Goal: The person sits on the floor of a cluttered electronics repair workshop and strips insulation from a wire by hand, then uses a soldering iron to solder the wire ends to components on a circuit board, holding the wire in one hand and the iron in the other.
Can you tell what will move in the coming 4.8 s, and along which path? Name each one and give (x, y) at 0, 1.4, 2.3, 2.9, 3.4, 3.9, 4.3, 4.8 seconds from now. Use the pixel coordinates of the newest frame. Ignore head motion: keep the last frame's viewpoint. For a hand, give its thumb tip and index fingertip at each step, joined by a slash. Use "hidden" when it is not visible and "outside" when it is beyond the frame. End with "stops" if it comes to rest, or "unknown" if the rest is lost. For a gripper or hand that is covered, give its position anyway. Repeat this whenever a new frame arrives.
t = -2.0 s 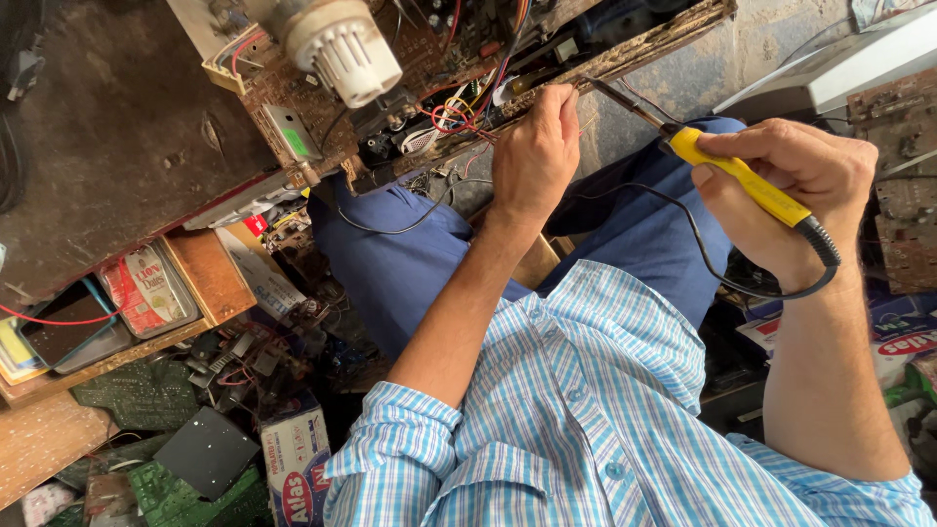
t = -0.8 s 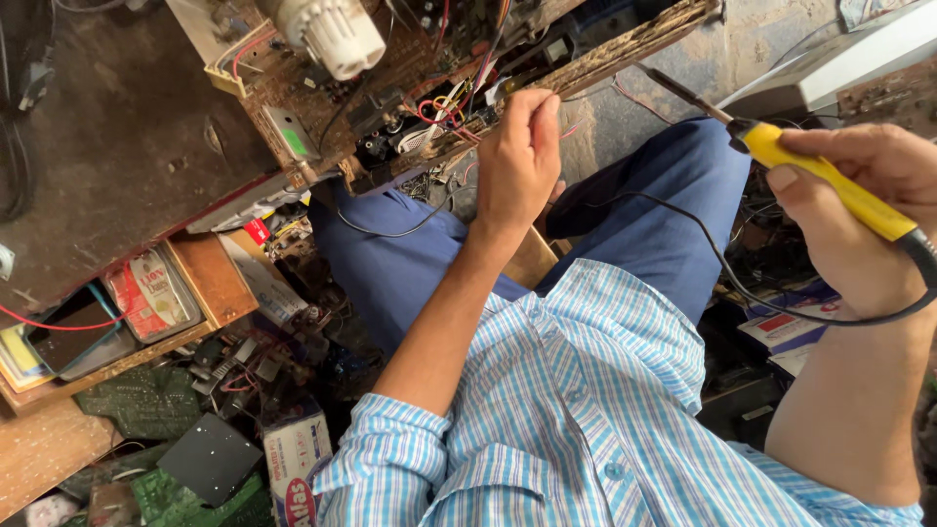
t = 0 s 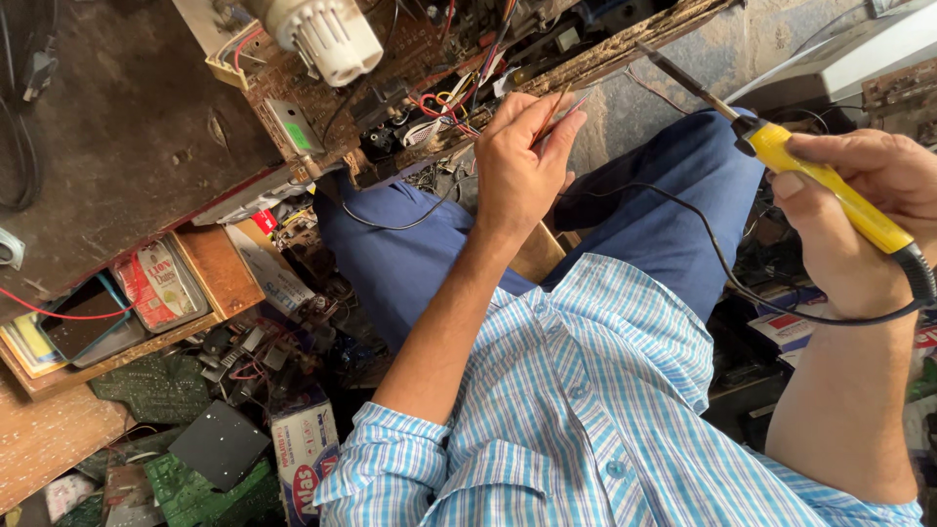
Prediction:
yellow soldering iron: (802, 165) (718, 156) (736, 132) (734, 136) (734, 138) (734, 128) stops
bunch of thin colored wires: (527, 124) (541, 112) (547, 101) stops
left hand: (575, 115)/(563, 95) (572, 93)/(566, 85) (575, 82)/(569, 85) stops
right hand: (786, 171)/(797, 159) (700, 156)/(699, 135) (716, 136)/(710, 112) (721, 139)/(722, 114) (718, 139)/(721, 116) (712, 125)/(714, 110) stops

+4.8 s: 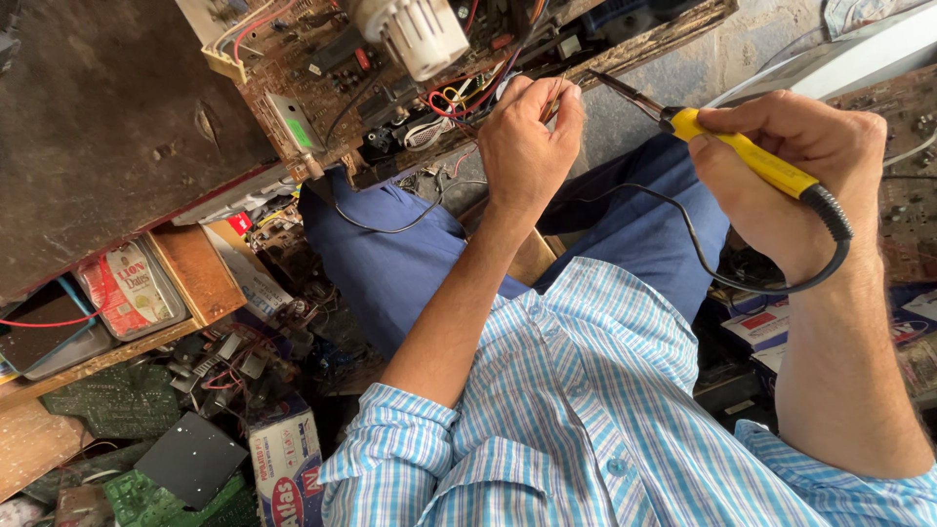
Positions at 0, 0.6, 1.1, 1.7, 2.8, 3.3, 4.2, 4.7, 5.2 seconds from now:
yellow soldering iron: (725, 141) (722, 133) (771, 176) (738, 165) (719, 143) (730, 141) (766, 161) (789, 127) (712, 142)
bunch of thin colored wires: (545, 108) (541, 98) (532, 109) (530, 95) (542, 89) (546, 92) (534, 89) (488, 140) (502, 170)
left hand: (574, 88)/(566, 88) (567, 83)/(562, 87) (559, 97)/(556, 90) (563, 82)/(559, 79) (568, 83)/(563, 82) (571, 82)/(566, 82) (562, 76)/(560, 81) (576, 134)/(578, 143) (595, 190)/(592, 176)
right hand: (707, 138)/(706, 122) (708, 127)/(706, 112) (767, 173)/(769, 153) (722, 160)/(731, 141) (701, 138)/(701, 122) (711, 136)/(714, 123) (760, 148)/(760, 139) (735, 181)/(746, 156) (618, 195)/(673, 197)

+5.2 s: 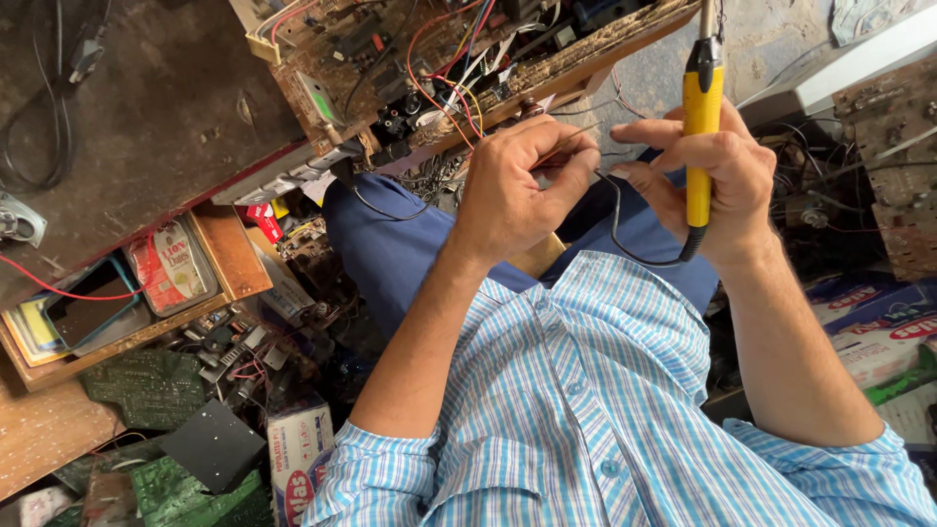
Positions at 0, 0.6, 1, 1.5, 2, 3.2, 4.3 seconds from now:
yellow soldering iron: (701, 105) (742, 107) (760, 75) (775, 37) (908, 88) outside outside
bunch of thin colored wires: (505, 143) (518, 143) (529, 133) (536, 121) (484, 135) outside (497, 45)
left hand: (592, 158)/(589, 147) (583, 143)/(586, 144) (572, 145)/(580, 101) (575, 147)/(573, 78) (449, 169)/(437, 118) outside (508, 86)/(514, 76)
right hand: (616, 167)/(667, 160) (624, 155)/(693, 152) (656, 119)/(716, 128) (687, 69)/(740, 80) (808, 66)/(860, 50) outside (684, 61)/(750, 25)

